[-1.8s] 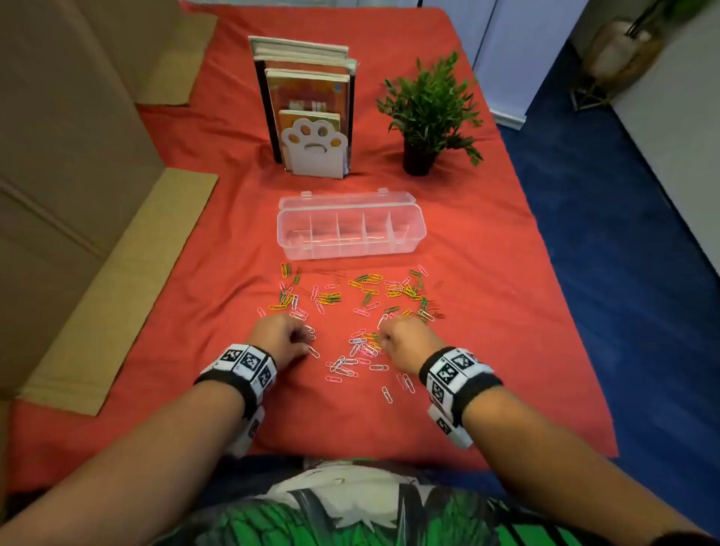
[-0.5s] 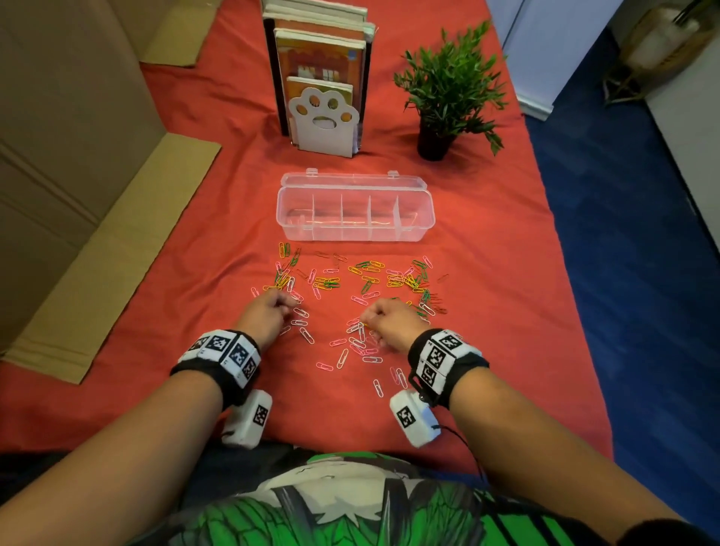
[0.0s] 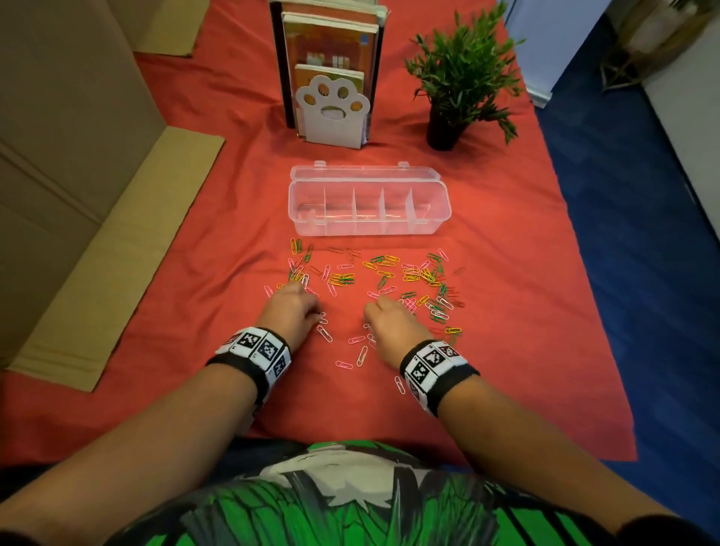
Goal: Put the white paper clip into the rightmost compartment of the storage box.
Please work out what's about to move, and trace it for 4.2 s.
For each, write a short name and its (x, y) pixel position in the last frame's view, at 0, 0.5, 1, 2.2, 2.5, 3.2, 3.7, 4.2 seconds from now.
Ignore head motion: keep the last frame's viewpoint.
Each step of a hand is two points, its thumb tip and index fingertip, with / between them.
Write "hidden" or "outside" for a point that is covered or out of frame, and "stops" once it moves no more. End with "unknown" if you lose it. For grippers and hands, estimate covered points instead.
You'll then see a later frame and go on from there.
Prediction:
bunch of white paper clips: hidden (311, 295) hidden hidden hidden (282, 318) (288, 311) (292, 321)
left hand: (317, 317)/(316, 309) (306, 296)/(321, 291) (328, 331)/(326, 314) (320, 321)/(319, 317) (317, 308)/(316, 314) (290, 321)/(278, 317) (293, 313)/(283, 321) (293, 304)/(309, 310)
right hand: (382, 324)/(370, 316) (395, 312)/(388, 299) (379, 337)/(379, 321) (385, 331)/(379, 319) (390, 329)/(386, 319) (390, 326)/(384, 320) (384, 325)/(383, 322) (369, 344)/(364, 351)

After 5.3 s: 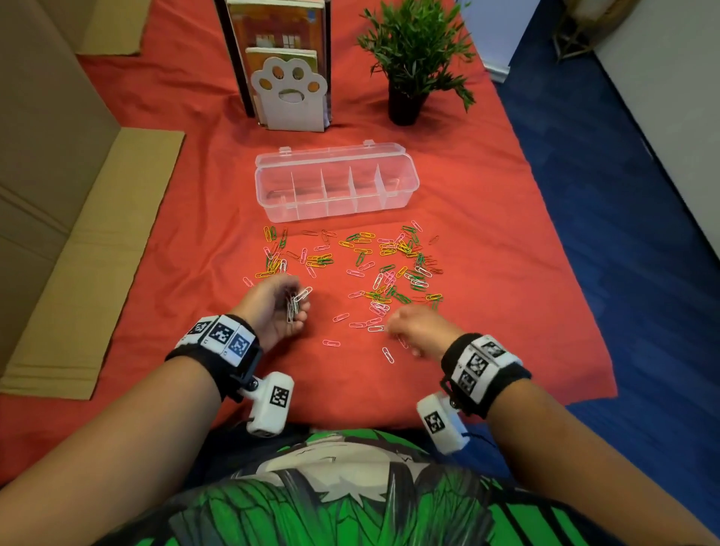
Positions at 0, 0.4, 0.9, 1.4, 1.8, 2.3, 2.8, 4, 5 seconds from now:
bunch of white paper clips: (295, 304) (339, 319) hidden hidden hidden (292, 282) hidden (286, 281) (364, 192)
bunch of white paper clips: hidden hidden (440, 347) (419, 330) (401, 315) (378, 297) hidden hidden hidden
left hand: (300, 284)/(304, 292) (355, 309)/(365, 310) (378, 336)/(375, 327) (376, 336)/(372, 332) (365, 319)/(365, 325) (293, 255)/(300, 274) (283, 267)/(285, 258) (281, 256)/(287, 250) (368, 163)/(377, 167)
right hand: (387, 326)/(388, 333) (394, 356)/(387, 342) (423, 333)/(423, 328) (405, 338)/(397, 329) (409, 322)/(402, 323) (360, 281)/(355, 277) (303, 282)/(283, 277) (346, 262)/(335, 263) (409, 195)/(405, 200)

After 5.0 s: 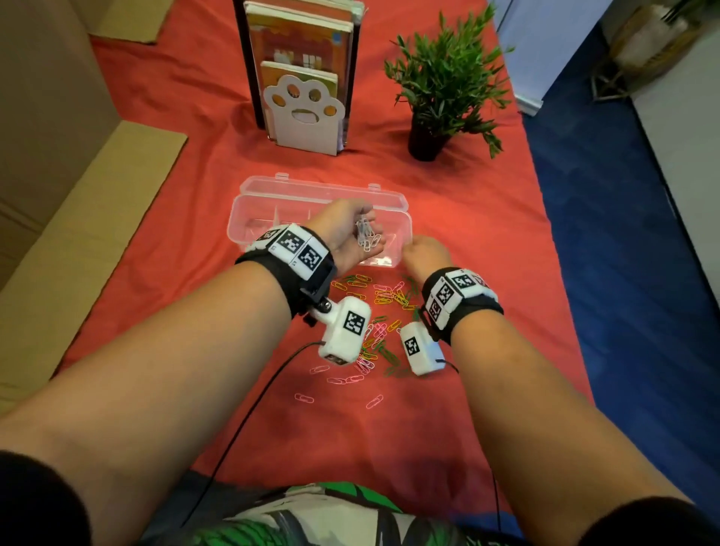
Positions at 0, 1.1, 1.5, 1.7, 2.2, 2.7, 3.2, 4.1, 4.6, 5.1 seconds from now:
bunch of white paper clips: (366, 234) (385, 243) stops
small bunch of white paper clips: hidden hidden hidden hidden hidden hidden hidden (348, 327) (337, 357) (347, 360)
left hand: (373, 211)/(382, 217) (361, 330)/(364, 324) (365, 334)/(376, 328) (362, 337)/(366, 329) (335, 333)/(342, 328) (354, 333)/(356, 336) (337, 365)/(346, 349) (341, 332)/(356, 327) (355, 336)/(356, 344) (348, 361)/(359, 359)
right hand: (414, 245)/(410, 248) (431, 326)/(419, 329) (426, 352)/(418, 354) (424, 332)/(425, 330) (431, 324)/(426, 322) (422, 320)/(419, 315) (422, 333)/(414, 339) (417, 328)/(413, 317) (413, 336)/(413, 327) (421, 354)/(418, 360)

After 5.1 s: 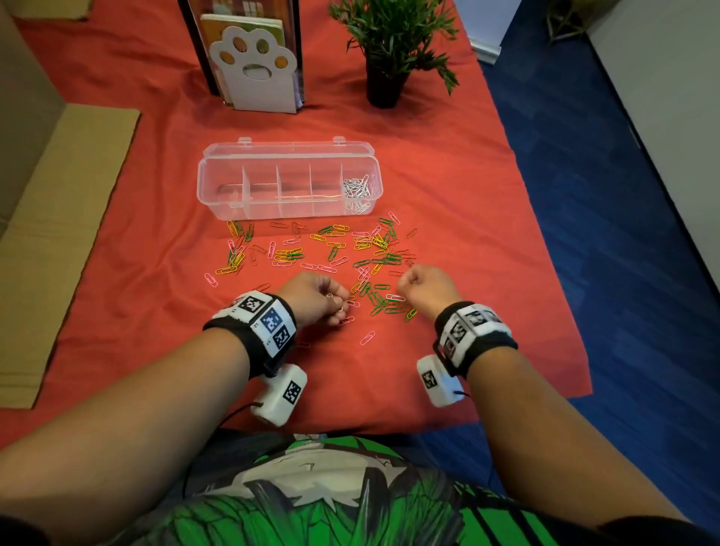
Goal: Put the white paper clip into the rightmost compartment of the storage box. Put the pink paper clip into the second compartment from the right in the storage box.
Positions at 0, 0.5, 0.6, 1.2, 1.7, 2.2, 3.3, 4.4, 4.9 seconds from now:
small bunch of white paper clips: (335, 301) (340, 286) (344, 272) (369, 184) hidden hidden hidden hidden hidden
small bunch of white paper clips: hidden hidden hidden (420, 243) (370, 154) hidden hidden hidden hidden
left hand: (337, 303)/(345, 297) (330, 293)/(355, 288) (329, 286)/(358, 281) (364, 178)/(373, 165) (303, 219)/(308, 210) (306, 341)/(308, 334) (313, 313)/(308, 309) (306, 298)/(304, 294) (300, 291)/(315, 289)
right hand: (405, 287)/(402, 291) (391, 308)/(396, 298) (393, 311)/(391, 292) (419, 230)/(411, 227) (373, 161)/(356, 157) (350, 295)/(348, 298) (346, 325)/(341, 310) (375, 300)/(369, 297) (372, 325)/(362, 318)

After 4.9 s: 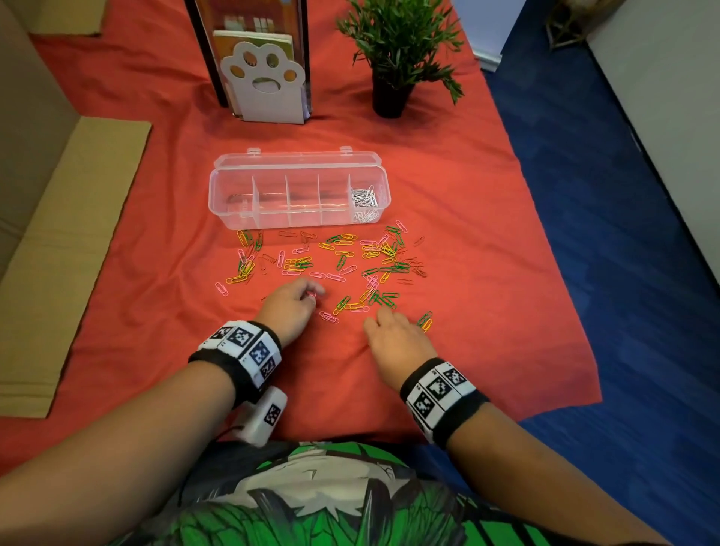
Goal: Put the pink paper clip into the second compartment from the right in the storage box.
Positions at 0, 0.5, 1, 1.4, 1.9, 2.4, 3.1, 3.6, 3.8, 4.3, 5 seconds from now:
bunch of pink paper clips: (393, 307) (397, 298) (396, 291) (396, 286) (393, 281) (389, 276) hidden hidden hidden (385, 283) hidden
bunch of pink paper clips: (312, 295) hidden hidden hidden hidden hidden (298, 293) (299, 298) (300, 300) (301, 306) hidden
left hand: (310, 300)/(324, 297) (334, 322)/(332, 314) (304, 289)/(316, 281) (319, 269)/(325, 266) (311, 286)/(309, 281) (314, 289)/(312, 292) (305, 266)/(311, 269) (329, 282)/(325, 276) (325, 278)/(320, 279) (306, 288)/(316, 290) (326, 325)/(320, 322)
right hand: (381, 333)/(372, 326) (388, 283)/(386, 284) (387, 277)/(377, 279) (390, 274)/(379, 266) (369, 282)/(367, 267) (379, 260)/(377, 262) (363, 274)/(357, 271) (355, 260)/(347, 264) (349, 273)/(348, 264) (373, 266)/(365, 256) (388, 296)/(393, 292)

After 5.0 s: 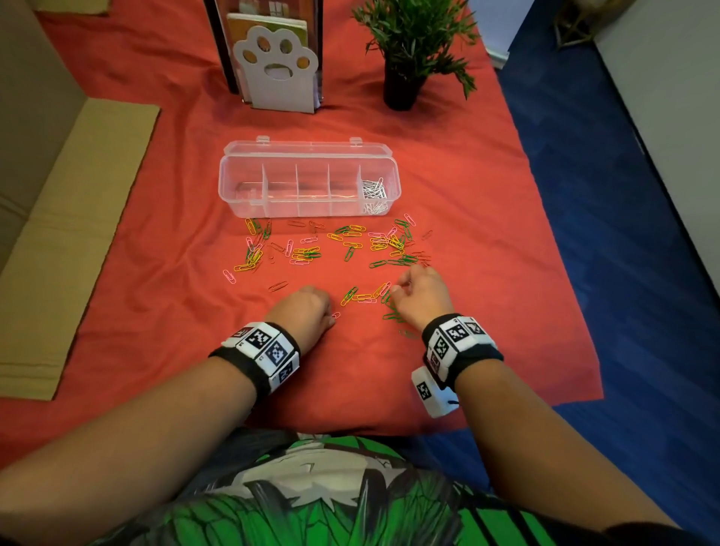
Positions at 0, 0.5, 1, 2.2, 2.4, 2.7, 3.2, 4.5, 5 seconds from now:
left hand: (333, 316)/(327, 312) (339, 309)/(337, 313) (366, 294)/(355, 294) (335, 160)/(338, 161) (310, 163)/(316, 153) (226, 221)/(234, 210) (256, 238)/(250, 231) (227, 276)/(218, 285) (218, 272)/(215, 278)
right hand: (396, 288)/(401, 285) (392, 270)/(392, 262) (378, 299)/(375, 296) (380, 200)/(386, 195) (364, 170)/(366, 168) (353, 162)/(338, 151) (314, 245)/(300, 240) (343, 242)/(333, 239) (340, 248)/(332, 240)

